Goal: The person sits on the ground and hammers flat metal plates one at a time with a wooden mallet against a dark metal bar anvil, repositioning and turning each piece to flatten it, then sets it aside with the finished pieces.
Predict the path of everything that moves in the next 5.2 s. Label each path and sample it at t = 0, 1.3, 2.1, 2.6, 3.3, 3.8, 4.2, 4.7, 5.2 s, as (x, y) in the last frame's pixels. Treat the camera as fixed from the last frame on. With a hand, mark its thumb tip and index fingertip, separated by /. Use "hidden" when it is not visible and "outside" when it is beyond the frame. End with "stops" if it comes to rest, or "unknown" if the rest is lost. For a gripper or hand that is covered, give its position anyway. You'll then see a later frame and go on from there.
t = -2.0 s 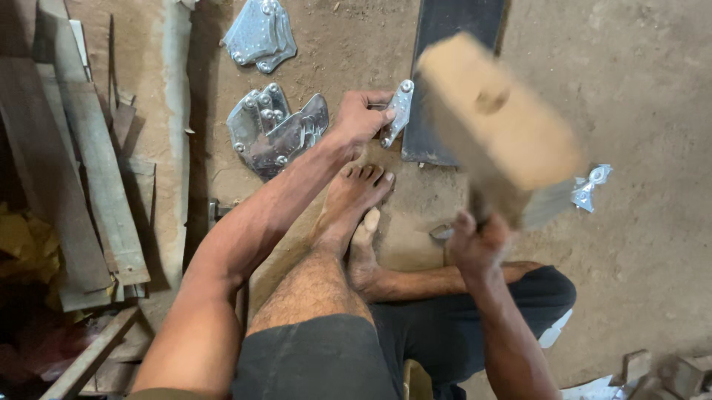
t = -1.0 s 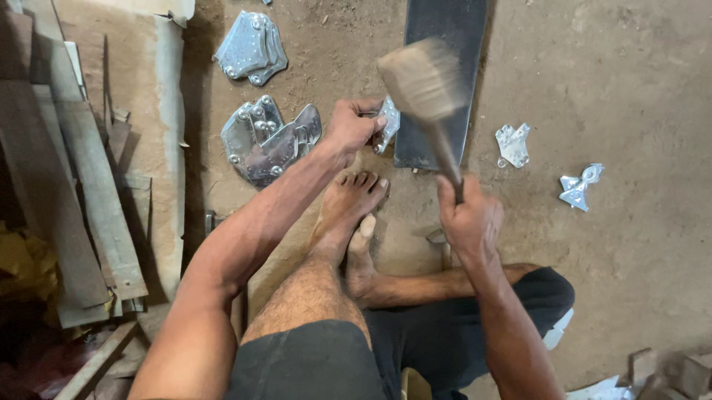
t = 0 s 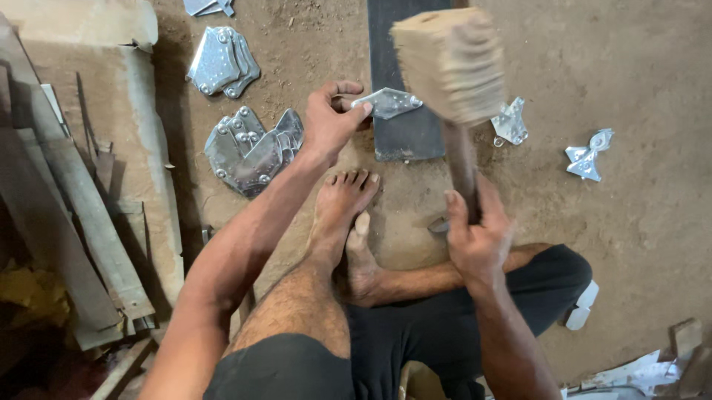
wooden mallet: (451, 87) (413, 213) (413, 213) (413, 213) (419, 216) (415, 110) (505, 122) (467, 109) (460, 129)
diamond-shaped metal plate: (387, 103) (221, 52) (225, 61) stops
diamond-shaped metal plate: hidden hidden (508, 130) (435, 187) (382, 110) (374, 116) (380, 114) (383, 107) (387, 112)
left hand: (367, 107)/(359, 91) (205, 55)/(189, 33) (338, 181)/(341, 167) (392, 188)/(396, 175) (359, 109)/(354, 89) (368, 115)/(360, 106) (383, 99)/(392, 90) (369, 118)/(353, 88) (376, 117)/(356, 82)
right hand: (451, 194)/(467, 174) (495, 184)/(494, 177) (488, 132)/(507, 114) (461, 203)/(461, 194) (464, 276)/(475, 268) (436, 194)/(451, 172) (482, 206)/(481, 203) (464, 197)/(474, 187) (464, 205)/(473, 196)

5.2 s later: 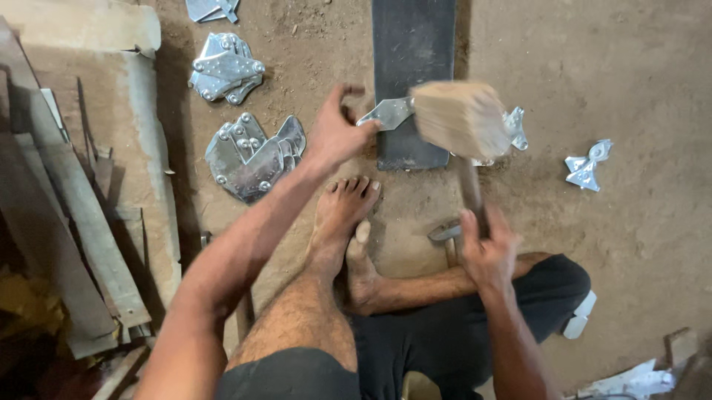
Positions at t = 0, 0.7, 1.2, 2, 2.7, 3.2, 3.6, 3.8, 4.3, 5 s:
wooden mallet: (462, 131) (451, 107) (437, 108) (408, 107) (429, 70) (405, 78) (459, 54) (465, 88) (418, 75) (453, 77)
diamond-shaped metal plate: (388, 113) (375, 113) (380, 115) (379, 122) (383, 113) (379, 120) (381, 104) (373, 100) stops
left hand: (377, 119)/(357, 82) (370, 117)/(375, 104) (376, 117)/(379, 101) (377, 115)/(379, 97) (377, 115)/(380, 99) (376, 115)/(379, 99) (374, 110)/(376, 94) (371, 107)/(371, 93) (371, 100)/(371, 86) (370, 98)/(371, 83)
right hand: (465, 208)/(474, 199) (457, 188)/(466, 174) (455, 188)/(464, 169) (443, 180)/(452, 163) (442, 167)/(453, 151) (437, 166)/(447, 153) (458, 155)/(465, 155) (461, 171)/(466, 171) (450, 174)/(463, 179) (456, 180)/(465, 185)

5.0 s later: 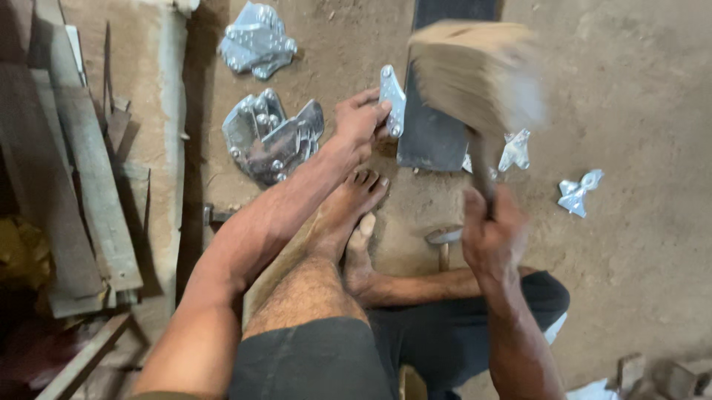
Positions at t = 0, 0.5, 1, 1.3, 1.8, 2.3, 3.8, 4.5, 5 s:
wooden mallet: (476, 93) (434, 110) (481, 132) (493, 132) (473, 114) (435, 93) (439, 115) (434, 112) (469, 131)
diamond-shaped metal plate: (392, 101) (389, 102) (402, 102) (406, 109) (386, 109) (389, 106) (390, 102) (387, 122) (393, 114)
left hand: (388, 101)/(390, 88) (389, 98)/(392, 88) (388, 113)/(405, 91) (405, 112)/(393, 73) (379, 109)/(384, 94) (387, 107)/(392, 89) (389, 104)/(395, 88) (390, 113)/(399, 92) (391, 115)/(399, 92)
right hand: (464, 191)/(471, 197) (455, 197)/(464, 201) (470, 207)/(473, 223) (470, 211)/(462, 229) (461, 194)/(461, 212) (459, 188)/(467, 194) (454, 199)/(466, 203) (450, 202)/(464, 208) (451, 193)/(468, 200)

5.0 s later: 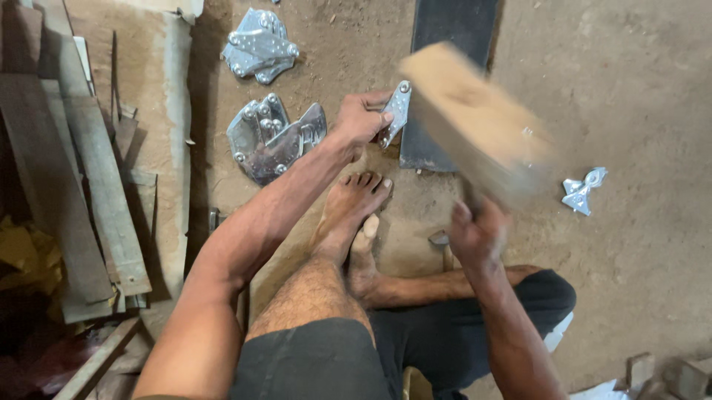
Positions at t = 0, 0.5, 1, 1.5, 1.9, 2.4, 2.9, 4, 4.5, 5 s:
wooden mallet: (473, 129) (483, 93) (448, 62) (544, 116) (482, 104) (461, 146) (417, 220) stops
diamond-shaped metal plate: (396, 112) (398, 109) (396, 110) (429, 99) (412, 102) (416, 91) (260, 41) (265, 35) stops
diamond-shaped metal plate: (488, 164) (488, 164) (488, 164) (488, 164) (488, 164) (488, 164) (488, 164) (545, 159) (563, 136) (590, 126)
left hand: (394, 114)/(402, 90) (394, 111)/(401, 89) (395, 112)/(401, 92) (406, 102)/(427, 84) (391, 105)/(377, 79) (394, 100)/(379, 77) (246, 54)/(233, 48) (348, 198)/(345, 182) (346, 200)/(344, 183) (369, 194)/(372, 174)
right hand: (456, 191)/(472, 197) (460, 181)/(472, 187) (453, 174)/(468, 189) (491, 202)/(486, 215) (463, 197)/(480, 182) (453, 227)/(467, 215) (447, 273)/(458, 263) (495, 156)/(508, 150) (502, 137)/(532, 123) (508, 133)/(523, 134)

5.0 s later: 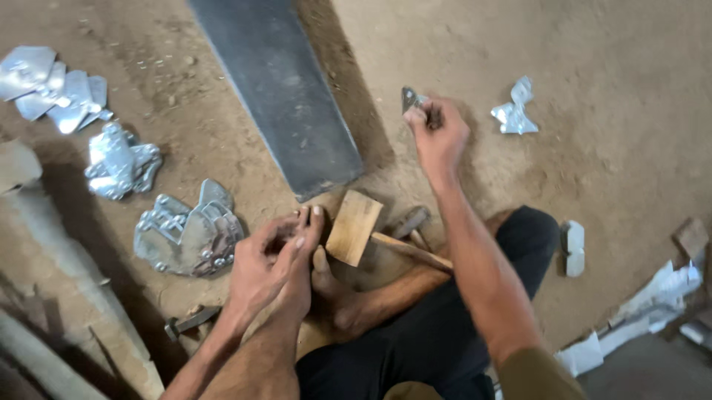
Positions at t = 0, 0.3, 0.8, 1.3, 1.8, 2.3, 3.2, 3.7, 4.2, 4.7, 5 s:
wooden mallet: (362, 232) (362, 232) (362, 232) (381, 194) (330, 130) (428, 97) (382, 150) (355, 109) (320, 136) (326, 141) (324, 145)
diamond-shaped metal plate: (413, 102) (299, 161) (287, 154) (289, 156) (281, 157) (286, 159) (296, 164) (276, 161) (287, 165) stops
left hand: (300, 238)/(296, 217) (292, 177)/(280, 147) (280, 164)/(280, 154) (281, 155)/(280, 153) (293, 152)/(288, 148) (334, 128)/(343, 117) (308, 161)/(271, 120) (290, 149)/(289, 137) (301, 146)/(299, 134) stops
right hand: (405, 107)/(417, 102) (305, 161)/(303, 153) (380, 214)/(386, 178) (437, 260)/(436, 244) (383, 199)/(379, 165) (437, 199)/(458, 173) (412, 213)/(425, 191) (392, 188)/(400, 157) (381, 197)/(375, 163) (371, 194)/(370, 161) (368, 194)/(367, 160)

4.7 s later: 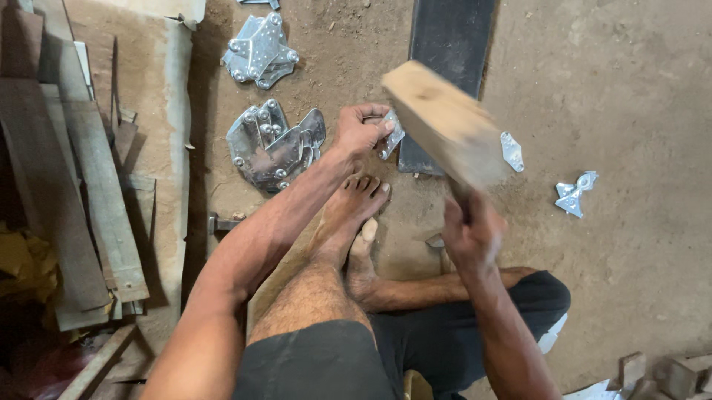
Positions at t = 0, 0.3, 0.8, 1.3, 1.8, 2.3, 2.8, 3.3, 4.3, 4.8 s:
wooden mallet: (448, 131) (451, 133) (468, 101) (440, 87) (476, 117) (480, 131) (449, 108) (456, 142) (486, 148) (489, 140)
diamond-shaped metal plate: (392, 132) (392, 132) (394, 124) (392, 129) (387, 123) (389, 116) (392, 115) (390, 113) (415, 123) (383, 102)
left hand: (393, 122)/(395, 110) (395, 122)/(397, 110) (396, 122)/(398, 111) (393, 122)/(395, 111) (384, 120)/(384, 112) (387, 112)/(385, 103) (389, 110)/(386, 100) (389, 109)/(387, 100) (394, 124)/(421, 119) (379, 108)/(381, 96)
right hand: (450, 195)/(471, 167) (454, 193)/(475, 165) (458, 186)/(483, 159) (452, 182)/(474, 151) (465, 189)/(487, 169) (467, 205)/(490, 177) (458, 201)/(480, 173) (455, 211)/(476, 185) (470, 224)/(486, 208) (469, 221)/(481, 206)

